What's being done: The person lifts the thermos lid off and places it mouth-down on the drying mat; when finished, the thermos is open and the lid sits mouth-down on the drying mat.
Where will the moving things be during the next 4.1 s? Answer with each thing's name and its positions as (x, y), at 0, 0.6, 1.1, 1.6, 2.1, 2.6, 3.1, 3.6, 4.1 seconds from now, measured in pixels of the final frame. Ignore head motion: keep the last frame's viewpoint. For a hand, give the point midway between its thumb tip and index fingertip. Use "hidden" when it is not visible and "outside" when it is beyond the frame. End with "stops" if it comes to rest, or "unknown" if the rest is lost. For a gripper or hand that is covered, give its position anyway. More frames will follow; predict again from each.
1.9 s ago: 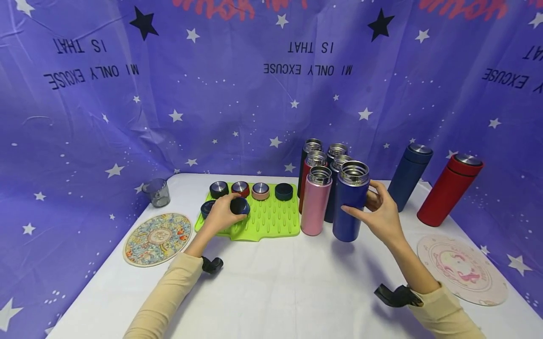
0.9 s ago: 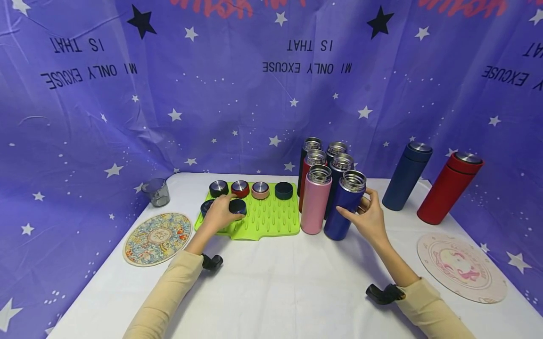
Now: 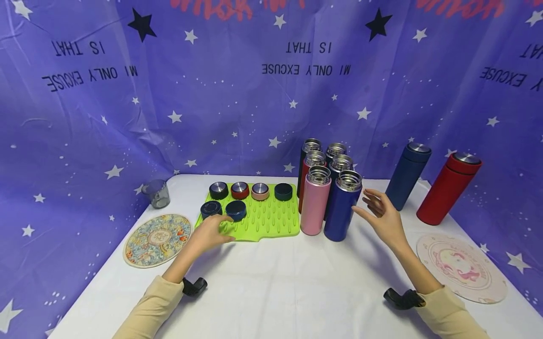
matte navy thermos: (405, 182) (405, 182) (405, 182) (405, 182) (405, 182) (408, 185) (404, 194) (380, 222) (333, 240)
navy thermos lid with steel top: (417, 153) (417, 153) (417, 153) (417, 153) (417, 153) (420, 153) (417, 158) (386, 181) (324, 204)
left hand: (232, 230) (231, 235) (231, 235) (231, 234) (230, 232) (234, 228) (252, 218) (279, 213) (291, 209)
right hand: (362, 200) (403, 181) (419, 170) (416, 172) (411, 172) (413, 173) (411, 183) (383, 211) (333, 228)

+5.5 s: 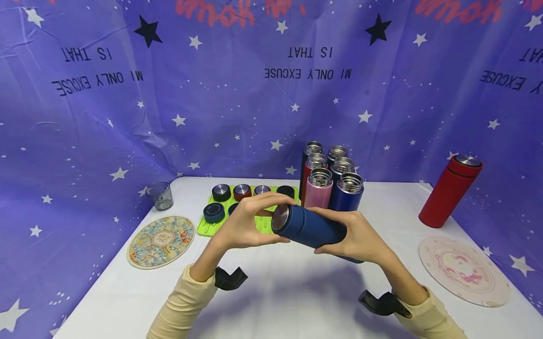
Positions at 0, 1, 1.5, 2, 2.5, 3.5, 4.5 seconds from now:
left hand: (289, 224) (285, 212) (286, 224) (286, 212) (288, 222) stops

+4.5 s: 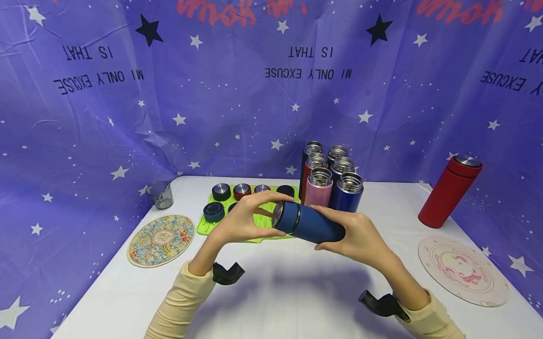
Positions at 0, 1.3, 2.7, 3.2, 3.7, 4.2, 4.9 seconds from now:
matte navy thermos: (327, 230) (331, 215) (390, 209) (394, 194) (380, 186) (369, 182) (368, 183)
navy thermos lid with steel top: (286, 217) (268, 197) (262, 207) stops
left hand: (286, 219) (270, 198) (266, 208) (267, 208) (259, 208) (244, 225) (235, 233)
right hand: (312, 231) (327, 218) (393, 197) (399, 184) (388, 175) (373, 174) (371, 176)

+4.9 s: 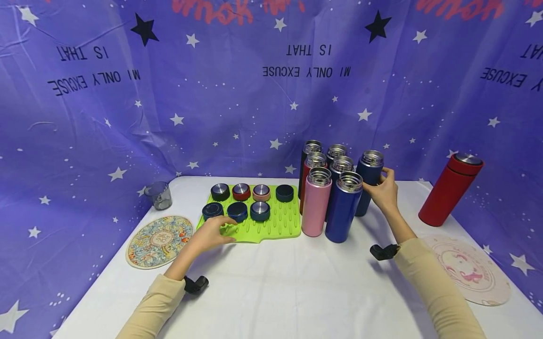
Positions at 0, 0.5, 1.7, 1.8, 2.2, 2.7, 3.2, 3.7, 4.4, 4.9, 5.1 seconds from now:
matte red thermos: (447, 194) (447, 194) (447, 194) (447, 194) (447, 194) (447, 194) (439, 200) (409, 219) (345, 239) (314, 240) (315, 239)
red thermos lid with steel top: (466, 164) (466, 164) (466, 164) (466, 164) (466, 164) (465, 165) (457, 167) (423, 179) (343, 202) (291, 214) (286, 222)
left hand: (234, 233) (233, 235) (233, 235) (233, 235) (233, 235) (233, 234) (238, 227) (257, 217) (289, 208) (290, 216) (293, 223)
right hand: (371, 175) (382, 183) (466, 185) (464, 184) (458, 178) (459, 178) (451, 183) (419, 198) (344, 224) (305, 231) (300, 233)

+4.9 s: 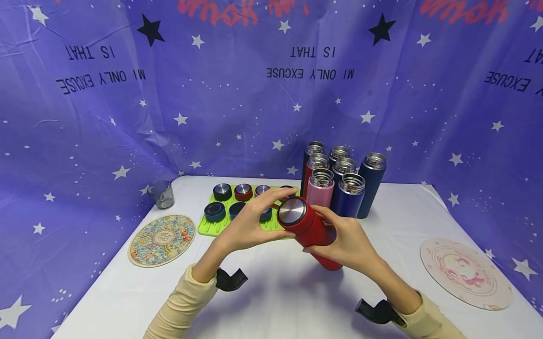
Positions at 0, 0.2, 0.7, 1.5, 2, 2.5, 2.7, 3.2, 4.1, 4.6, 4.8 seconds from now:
matte red thermos: (316, 239) (317, 238) (321, 237) (324, 228) (325, 235) (326, 235) (330, 240) (329, 235) (332, 241) (331, 232) (332, 242)
red thermos lid with steel top: (294, 214) (288, 221) (285, 220) (284, 213) (285, 220) (287, 222) (287, 224) (288, 221) (288, 225) (286, 219) (288, 224)
left hand: (293, 216) (295, 223) (292, 224) (291, 214) (289, 224) (292, 225) (291, 229) (293, 224) (293, 230) (293, 222) (292, 228)

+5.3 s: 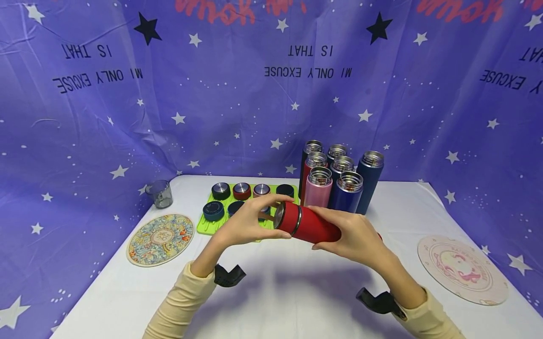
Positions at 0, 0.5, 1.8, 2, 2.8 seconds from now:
matte red thermos: (331, 231) (332, 237) (369, 227) (377, 221) (380, 207)
red thermos lid with steel top: (287, 218) (287, 221) (279, 208) (283, 211) (290, 217)
left hand: (291, 220) (289, 224) (283, 211) (287, 212) (293, 217)
right hand: (311, 231) (312, 233) (372, 215) (381, 210) (388, 194)

